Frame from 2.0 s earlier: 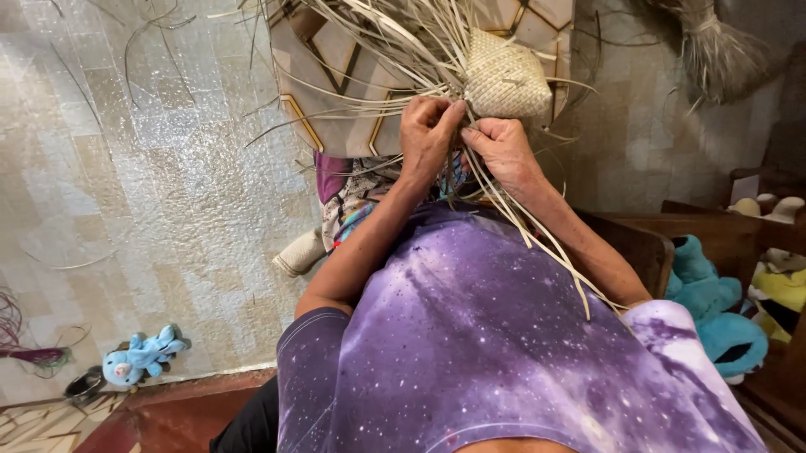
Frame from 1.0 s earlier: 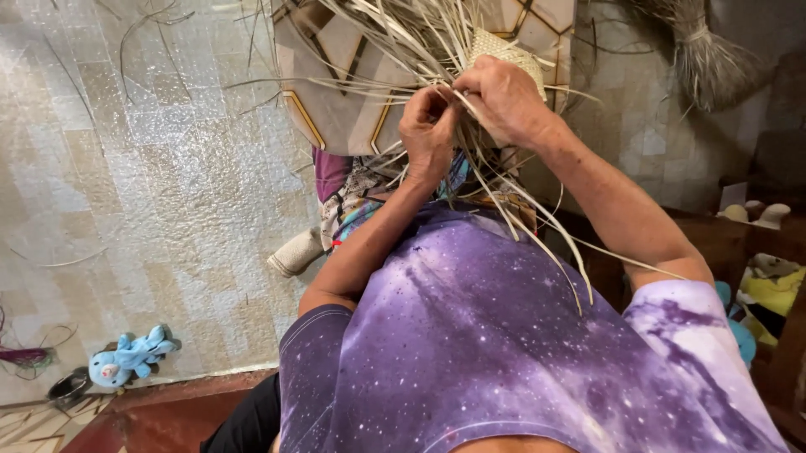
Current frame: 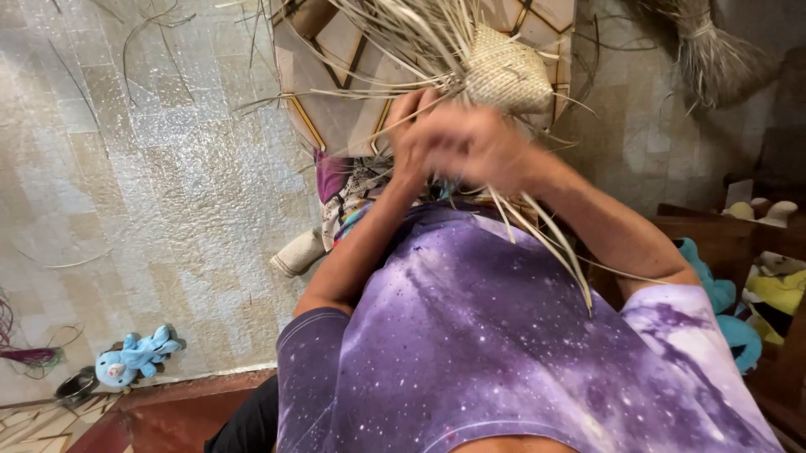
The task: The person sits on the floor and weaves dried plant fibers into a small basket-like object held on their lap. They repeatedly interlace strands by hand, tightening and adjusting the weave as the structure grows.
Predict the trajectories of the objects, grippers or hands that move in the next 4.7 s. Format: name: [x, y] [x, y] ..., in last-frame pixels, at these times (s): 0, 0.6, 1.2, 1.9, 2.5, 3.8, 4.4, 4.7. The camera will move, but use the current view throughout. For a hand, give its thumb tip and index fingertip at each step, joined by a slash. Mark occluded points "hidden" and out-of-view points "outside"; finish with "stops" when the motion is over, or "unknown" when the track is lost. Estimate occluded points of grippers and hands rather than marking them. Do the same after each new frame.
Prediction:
left hand: [431, 97]/[439, 100] [461, 95]/[449, 95] [456, 108]/[457, 110] [465, 98]/[456, 107] [460, 98]/[462, 103] [465, 109]/[465, 107] [456, 107]/[448, 119] [467, 107]/[466, 109]
right hand: [423, 157]/[403, 152] [496, 115]/[498, 79] [490, 100]/[486, 91] [457, 94]/[462, 98] [457, 88]/[463, 94] [484, 129]/[482, 132] [476, 98]/[447, 88] [467, 88]/[461, 81]

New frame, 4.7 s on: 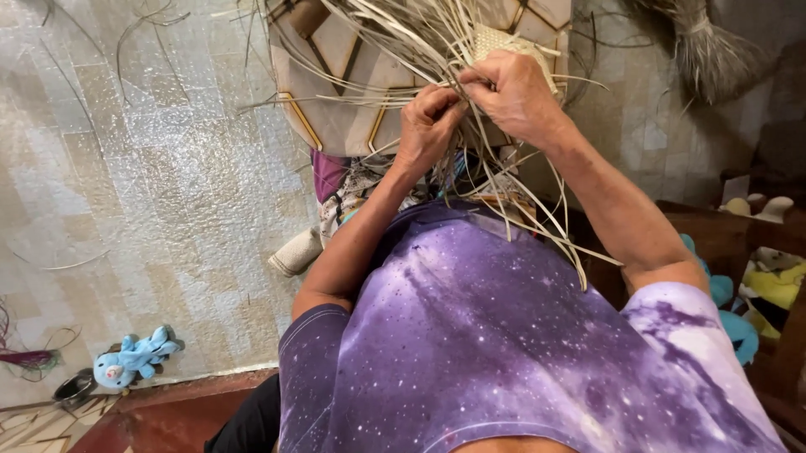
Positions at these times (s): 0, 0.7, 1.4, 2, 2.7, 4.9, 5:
small woven straw basket with loose fiber ends: [511, 68] [506, 71] [508, 71] [512, 73] [510, 73] [457, 45] [469, 59]
left hand: [464, 104]/[463, 106] [459, 101]/[455, 113] [458, 110]/[449, 117] [467, 107]/[455, 117] [464, 103]/[445, 118] [426, 88]/[419, 95] [437, 96]/[432, 99]
right hand: [463, 85]/[458, 78] [489, 109]/[480, 107] [482, 106]/[461, 84] [470, 94]/[475, 100] [457, 81]/[465, 80] unknown

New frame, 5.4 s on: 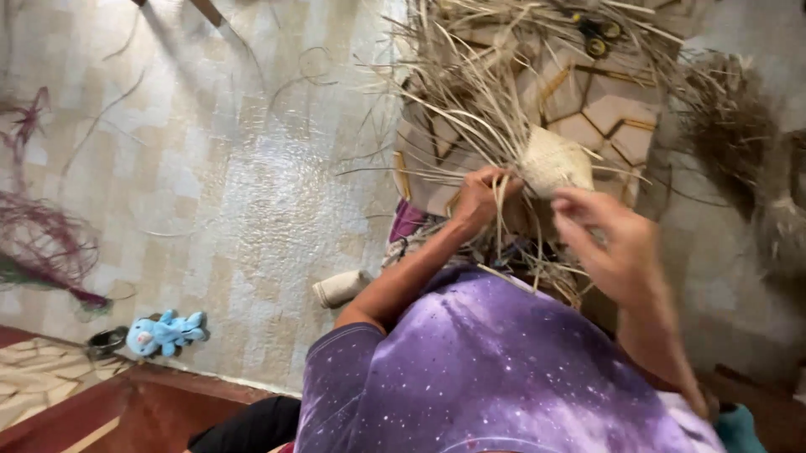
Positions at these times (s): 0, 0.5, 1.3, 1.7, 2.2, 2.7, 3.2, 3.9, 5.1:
small woven straw basket with loose fiber ends: [554, 164] [539, 153] [543, 143] [541, 151] [535, 152] [533, 154] [532, 150] [539, 141] [543, 138]
left hand: [521, 184]/[517, 177] [508, 175]/[497, 167] [403, 134]/[391, 130] [501, 174]/[497, 175] [499, 176]/[479, 180] [496, 178]/[491, 171] [495, 180]/[490, 176] [495, 168]/[488, 159] [499, 225]/[497, 224]
right hand: [560, 222]/[557, 193] [503, 196]/[503, 202] [506, 185]/[509, 204] [502, 189]/[499, 204] [490, 196]/[492, 212] [485, 200]/[485, 215] [508, 181]/[502, 167] [502, 169]/[501, 166] [529, 160]/[530, 144]

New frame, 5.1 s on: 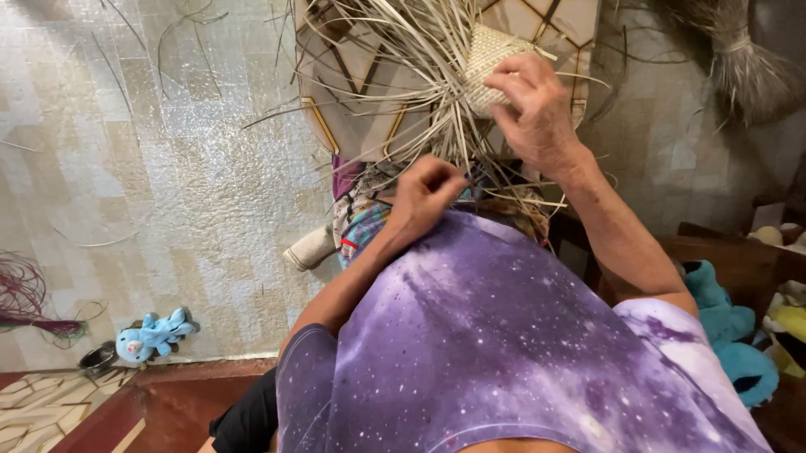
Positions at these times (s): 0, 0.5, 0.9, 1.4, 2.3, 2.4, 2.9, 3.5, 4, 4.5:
small woven straw basket with loose fiber ends: [502, 70] [508, 75] [508, 76] [515, 79] [516, 75] stops
left hand: [462, 181]/[460, 181] [455, 109]/[450, 116] [456, 122]/[460, 122] [468, 116]/[464, 122] [468, 116]/[450, 132] [469, 112]/[465, 127] [462, 112]/[466, 122] [469, 117]/[473, 118] [476, 119]/[476, 112] [470, 115]/[473, 116]
right hand: [489, 100]/[488, 81] [490, 121]/[502, 105] [494, 125]/[502, 107] [457, 118]/[456, 117] [461, 101]/[454, 102] [458, 107]/[456, 111] [463, 135]/[466, 137] [479, 132]/[483, 147] [485, 134]/[487, 128] [493, 110]/[467, 101]

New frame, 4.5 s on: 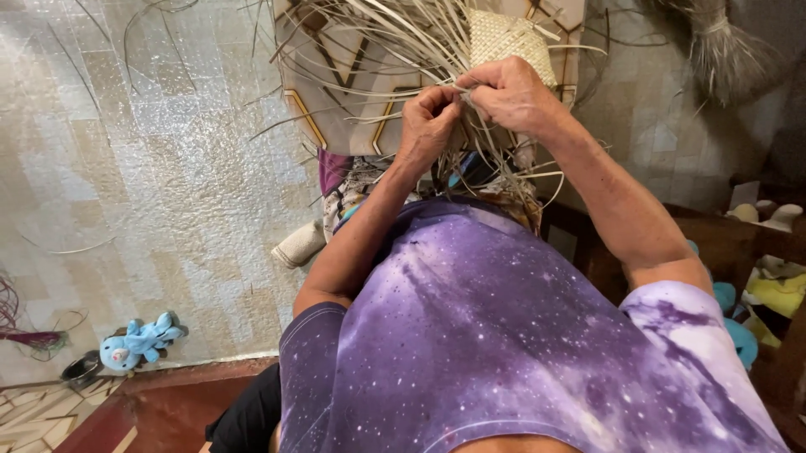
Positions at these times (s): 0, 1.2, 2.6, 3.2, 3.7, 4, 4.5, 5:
left hand: [459, 101]/[462, 103] [465, 96]/[468, 95] [463, 93]/[457, 101] [458, 99]/[448, 112] [457, 98]/[445, 114] [456, 97]/[460, 102] [462, 95]/[444, 111] [452, 84]/[445, 94]
right hand: [483, 96]/[456, 87] [470, 109]/[475, 116] [458, 90]/[437, 92] [455, 84]/[457, 80] [440, 83]/[456, 75] [469, 111]/[484, 110] [498, 99]/[487, 113] [461, 133]/[464, 145]

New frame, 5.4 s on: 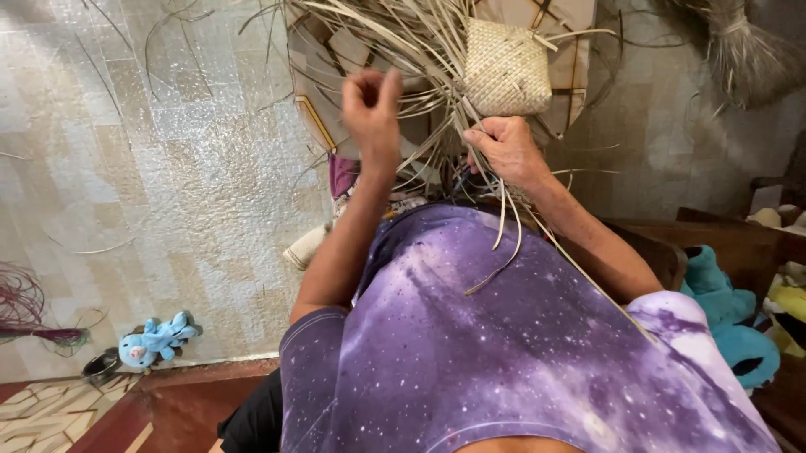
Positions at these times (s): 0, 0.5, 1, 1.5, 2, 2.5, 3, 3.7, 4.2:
left hand: [397, 74]/[387, 79] [462, 100]/[463, 105] [464, 108]/[453, 110] [459, 95]/[450, 91] [453, 89]/[451, 101] [454, 77]/[447, 85] [439, 143]/[437, 157] [454, 113]/[451, 116] [460, 123]/[459, 127]
right hand: [464, 133]/[465, 144] [464, 136]/[468, 150] [464, 105]/[458, 104] [469, 82]/[449, 83] [455, 101]/[459, 92] [399, 189]/[405, 184] [478, 94]/[477, 79] [498, 121]/[504, 97] [495, 122]/[499, 102]

